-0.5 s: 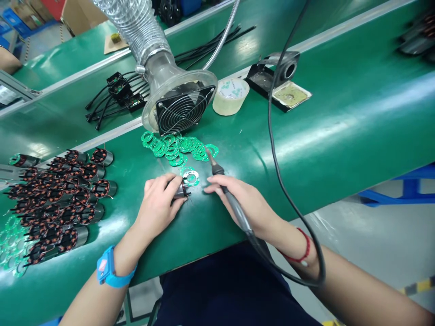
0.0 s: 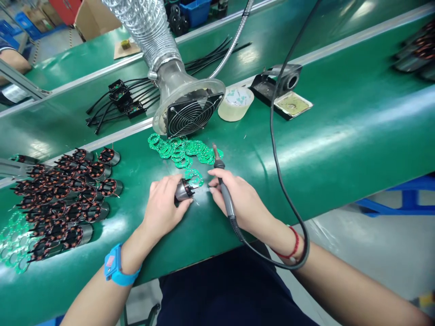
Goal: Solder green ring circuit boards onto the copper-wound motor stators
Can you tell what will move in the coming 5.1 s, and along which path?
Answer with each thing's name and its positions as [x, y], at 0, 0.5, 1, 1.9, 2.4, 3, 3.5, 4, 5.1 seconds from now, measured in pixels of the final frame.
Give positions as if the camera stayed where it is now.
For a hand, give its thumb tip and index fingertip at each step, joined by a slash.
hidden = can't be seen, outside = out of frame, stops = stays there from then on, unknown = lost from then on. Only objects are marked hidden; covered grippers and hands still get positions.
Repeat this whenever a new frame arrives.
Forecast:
soldering iron: [225, 192] [233, 183] [209, 185] [209, 194] [214, 200] [220, 197] [219, 191] [201, 185] [242, 199]
copper-wound motor stator: [183, 190] [185, 193] [184, 195] [193, 191] [195, 196] [193, 195] [194, 193] [186, 190] [187, 193]
green ring circuit board: [196, 180] [203, 182] [190, 192] [200, 187] [198, 191] [193, 193] [194, 190] [188, 187] [188, 191]
left hand: [189, 198]/[184, 178] [189, 203]/[185, 184] [190, 202]/[185, 184] [189, 202]/[190, 184] [202, 201]/[197, 182] [197, 205]/[203, 191] [197, 204]/[193, 172] [175, 199]/[176, 200] [178, 189]/[175, 192]
right hand: [214, 189]/[207, 176] [205, 181]/[214, 162] [195, 193]/[189, 172] [198, 195]/[189, 177] [208, 200]/[193, 181] [210, 196]/[202, 178] [205, 199]/[198, 176] [186, 196]/[183, 176] [221, 198]/[210, 192]

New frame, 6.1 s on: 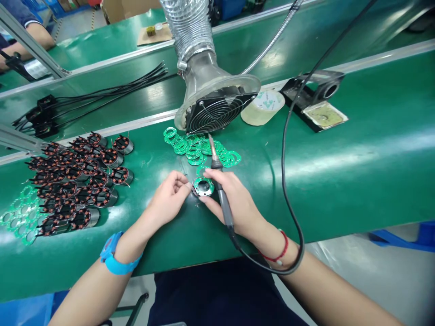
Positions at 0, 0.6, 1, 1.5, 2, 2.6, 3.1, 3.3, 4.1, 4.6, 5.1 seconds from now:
soldering iron: [222, 191] [217, 200] [213, 204] [262, 208] [247, 202] [221, 194] [217, 207] [219, 208] [265, 213] [227, 194] [224, 204]
left hand: [192, 185]/[189, 187] [190, 188]/[187, 192] [191, 188]/[188, 191] [183, 187]/[184, 189] [183, 187]/[183, 190] [187, 195]/[187, 196] [192, 190]/[190, 193] [190, 186]/[187, 191] [186, 186]/[184, 192] [187, 187]/[188, 180] [203, 197]/[201, 180]
right hand: [203, 197]/[203, 172] [203, 199]/[194, 180] [203, 201]/[191, 185] [231, 201]/[221, 188] [223, 196]/[221, 174] [206, 196]/[202, 171] [205, 201]/[192, 187] [208, 200]/[193, 188] [232, 207]/[223, 197] [205, 195]/[207, 171] [210, 196]/[204, 180]

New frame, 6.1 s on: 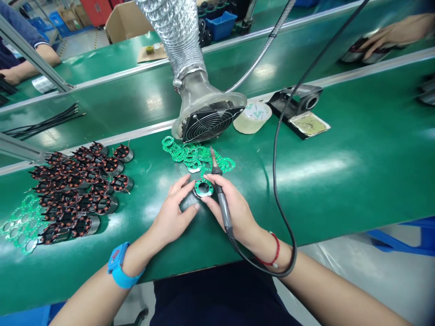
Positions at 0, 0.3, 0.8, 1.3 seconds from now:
soldering iron: [222, 197] [234, 191] [249, 197] [258, 204]
copper-wound motor stator: [203, 190] [201, 192] [143, 111] [138, 117]
green ring circuit board: [203, 187] [202, 188] [143, 107] [136, 113]
left hand: [197, 204]/[198, 182] [203, 204]/[200, 175] [149, 119]/[139, 108] [122, 147]/[118, 150]
right hand: [205, 196]/[206, 177] [216, 193]/[220, 170] [232, 188]/[234, 169] [235, 190]/[233, 176]

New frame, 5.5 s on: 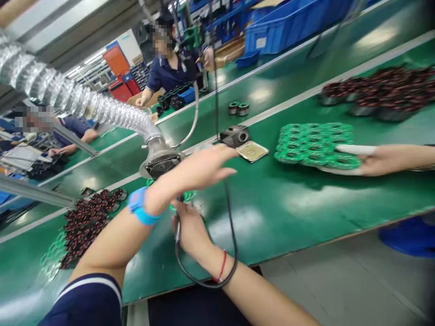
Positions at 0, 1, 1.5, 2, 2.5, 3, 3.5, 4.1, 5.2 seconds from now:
soldering iron: hidden [173, 219] [179, 224] [200, 224] [199, 228] [195, 233] [189, 228] [177, 218] [162, 216]
copper-wound motor stator: hidden [147, 224] [153, 228] [159, 221] [161, 221] [161, 221] [161, 221] [158, 229] [160, 222]
left hand: [231, 173]/[238, 161] [148, 232]/[150, 215] [153, 236]/[160, 219] [161, 226]/[160, 212] [163, 226]/[163, 211] [163, 227]/[163, 210] [163, 226]/[164, 210] [158, 238]/[161, 217] [160, 229]/[163, 214]

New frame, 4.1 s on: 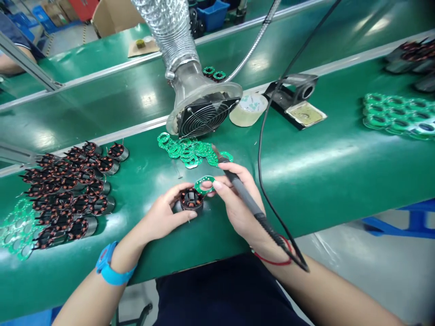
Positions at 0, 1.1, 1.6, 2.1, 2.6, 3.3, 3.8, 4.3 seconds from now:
soldering iron: [241, 189] [202, 184] [201, 188] [218, 184] [216, 195] [202, 196] [210, 184] [206, 199]
copper-wound motor stator: [191, 200] [188, 190] [188, 190] [192, 196] [190, 196] [187, 194] [192, 188] [189, 191]
green ring circuit board: [205, 185] [195, 186] [193, 186] [193, 192] [191, 195] [190, 192] [195, 185] [190, 188]
left hand: [195, 212]/[193, 185] [190, 198]/[192, 181] [190, 197]/[188, 183] [197, 200]/[198, 185] [190, 206]/[200, 189] [198, 209]/[177, 165] [182, 195]/[183, 196] [183, 188]/[182, 191]
right hand: [214, 182]/[218, 167] [198, 191]/[184, 176] [194, 192]/[182, 176] [206, 194]/[200, 175] [205, 195]/[199, 182] [198, 200]/[182, 183] [194, 194]/[193, 174] [196, 201]/[183, 188]

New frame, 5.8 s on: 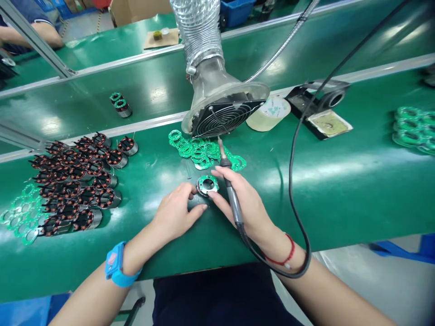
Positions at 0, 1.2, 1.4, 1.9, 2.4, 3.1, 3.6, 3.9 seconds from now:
soldering iron: [230, 191] [268, 218] [268, 218] [214, 207] [224, 195] [216, 216] [216, 208] [222, 204]
copper-wound motor stator: [207, 187] [198, 196] [198, 197] [198, 197] [204, 190] [198, 196] stops
green ring circuit board: [207, 185] [199, 194] [199, 194] [198, 194] [205, 189] [198, 192] stops
left hand: [199, 202]/[196, 197] [185, 192]/[185, 195] [184, 193]/[185, 195] [184, 192]/[184, 196] [195, 207]/[193, 205] [190, 192]/[190, 197] [189, 189]/[188, 192] [187, 184]/[185, 190]
right hand: [210, 192]/[212, 169] [235, 210]/[225, 201] [235, 210]/[224, 203] [207, 203]/[192, 186] [205, 198]/[206, 173] [205, 210]/[190, 194] [205, 206]/[193, 188] [210, 199]/[200, 183]

